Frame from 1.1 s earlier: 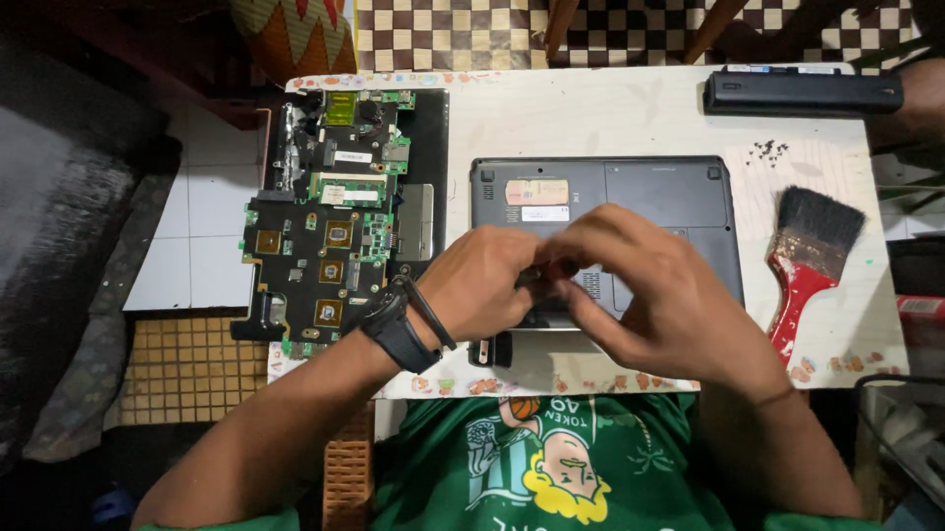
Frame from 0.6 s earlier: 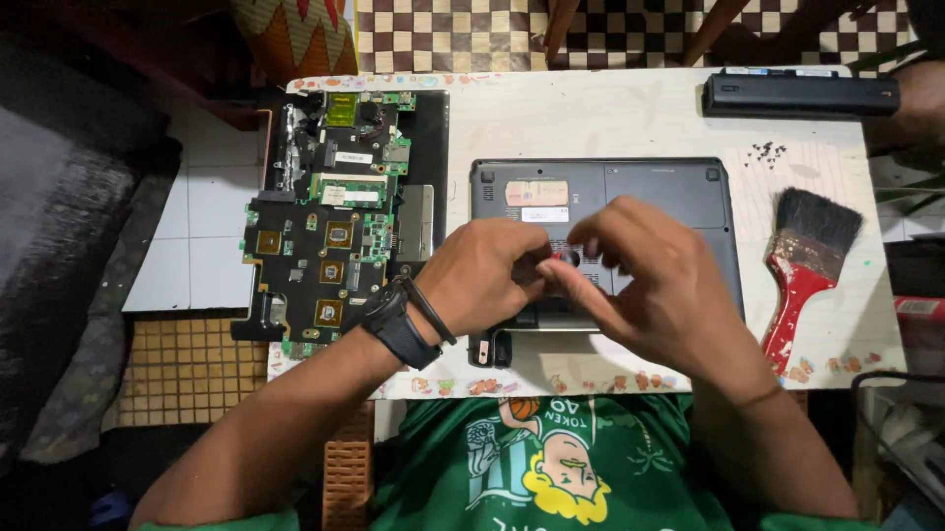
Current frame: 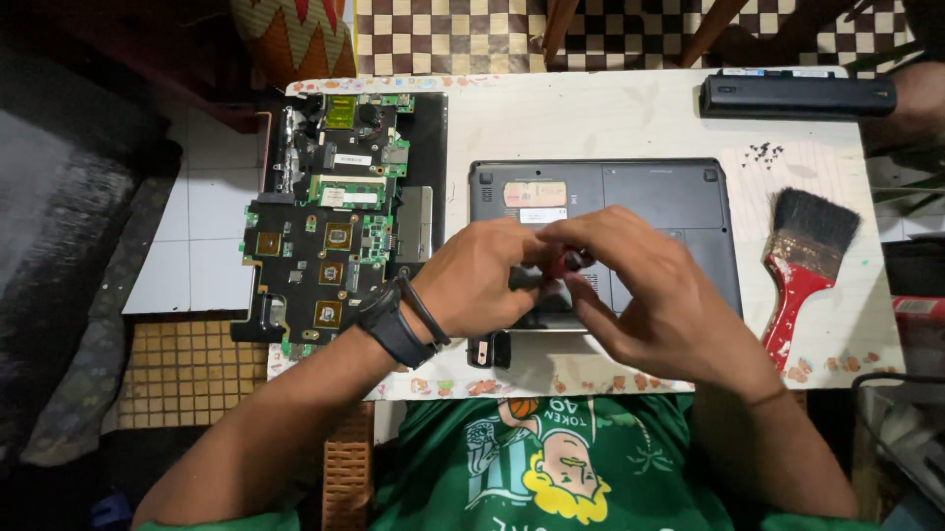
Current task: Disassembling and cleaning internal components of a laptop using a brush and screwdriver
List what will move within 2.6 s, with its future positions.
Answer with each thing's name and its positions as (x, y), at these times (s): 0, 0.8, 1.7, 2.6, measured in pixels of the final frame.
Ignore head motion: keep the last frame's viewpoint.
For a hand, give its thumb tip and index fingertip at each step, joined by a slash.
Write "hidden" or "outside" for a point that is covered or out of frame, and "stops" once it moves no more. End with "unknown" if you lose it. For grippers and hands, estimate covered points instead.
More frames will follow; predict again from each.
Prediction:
left hand: (553, 284)/(558, 266) (552, 284)/(560, 254) (548, 283)/(559, 263) (563, 273)/(535, 264)
right hand: (569, 286)/(544, 237) (561, 275)/(544, 238) (567, 276)/(544, 230) (543, 273)/(552, 243)

